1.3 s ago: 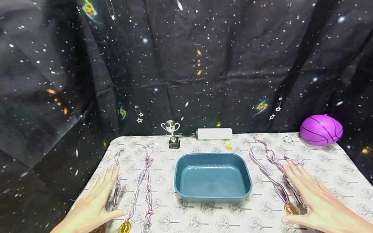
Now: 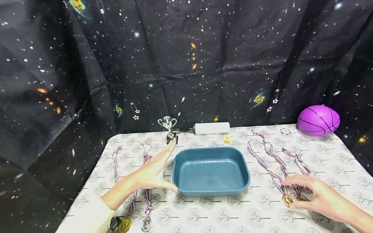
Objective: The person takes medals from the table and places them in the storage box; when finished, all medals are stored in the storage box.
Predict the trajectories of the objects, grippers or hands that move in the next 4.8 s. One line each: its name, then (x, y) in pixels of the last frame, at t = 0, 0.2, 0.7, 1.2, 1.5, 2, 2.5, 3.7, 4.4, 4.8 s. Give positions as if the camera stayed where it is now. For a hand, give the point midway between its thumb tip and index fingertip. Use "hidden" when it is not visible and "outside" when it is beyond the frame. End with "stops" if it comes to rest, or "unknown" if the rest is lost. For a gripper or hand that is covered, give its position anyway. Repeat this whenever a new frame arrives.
bronze medal with striped ribbon: (288, 201) (288, 201) (288, 201) (289, 200) (289, 200) (288, 198) (288, 198) (285, 180) (269, 131) (237, 109)
right hand: (280, 193) (281, 196) (282, 200) (280, 199) (281, 199) (281, 195) (281, 196) (277, 178) (264, 131) (231, 110)

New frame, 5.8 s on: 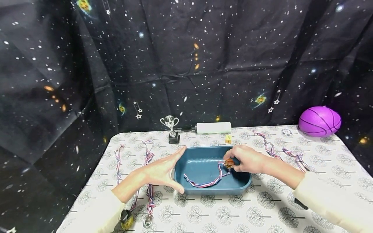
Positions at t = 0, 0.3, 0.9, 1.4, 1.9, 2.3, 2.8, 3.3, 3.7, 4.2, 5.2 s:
left hand: (183, 166) (183, 167) (183, 167) (183, 167) (183, 166) (183, 166) (183, 167) (183, 167) (184, 167) (183, 167) (172, 162)
right hand: (226, 162) (227, 159) (226, 152) (223, 159) (226, 163) (222, 159) (220, 151) (223, 156) (223, 155) (243, 129) (261, 164)

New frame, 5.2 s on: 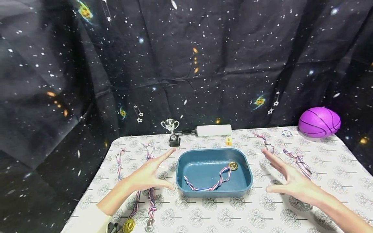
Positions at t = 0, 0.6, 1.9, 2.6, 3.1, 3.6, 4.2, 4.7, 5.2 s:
silver medal with striped ribbon: (150, 225) (150, 225) (151, 227) (157, 216) (158, 175) (172, 153) (191, 128) (180, 110) (184, 125)
left hand: (173, 165) (155, 198) (152, 223) (158, 214) (158, 174) (171, 151) (189, 128) (180, 110) (184, 125)
right hand: (261, 165) (241, 167) stops

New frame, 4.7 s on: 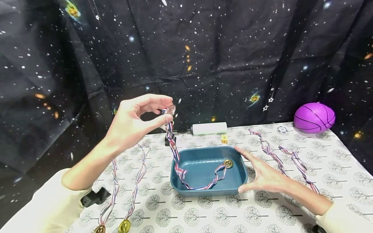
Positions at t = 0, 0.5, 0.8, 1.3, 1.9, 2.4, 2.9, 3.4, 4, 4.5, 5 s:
silver medal with striped ribbon: (170, 110) (175, 126) (193, 154) (218, 159) (223, 161) stops
left hand: (171, 110) (175, 125) (193, 153) (218, 159) (224, 161) (222, 161) (218, 161) (210, 156) (180, 163) (177, 167) (179, 168)
right hand: (233, 166) (233, 166) (233, 166) (232, 166) (232, 166) (231, 166) (232, 166) (236, 165) (258, 166) (281, 174) (293, 188)

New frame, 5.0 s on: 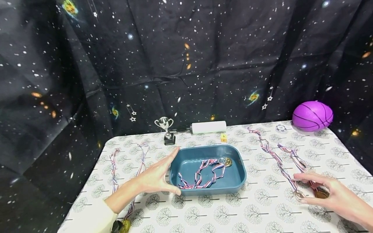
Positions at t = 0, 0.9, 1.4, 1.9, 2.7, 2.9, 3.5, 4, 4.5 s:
silver medal with striped ribbon: (300, 196) (300, 196) (301, 195) (301, 195) (298, 194) (298, 195) (299, 182) (290, 147) (282, 102)
right hand: (292, 186) (291, 194) (290, 192) (290, 190) (290, 191) (290, 193) (290, 182) (282, 148) (275, 103)

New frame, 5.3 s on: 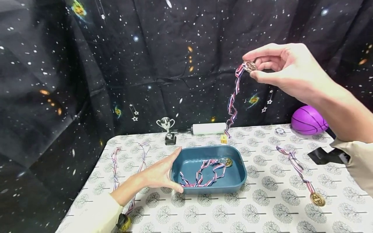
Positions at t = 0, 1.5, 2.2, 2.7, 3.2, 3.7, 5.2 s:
silver medal with striped ribbon: (249, 66) (220, 156) stops
right hand: (243, 69) (216, 158) (216, 158) (222, 145) (230, 143) (228, 155) (229, 162)

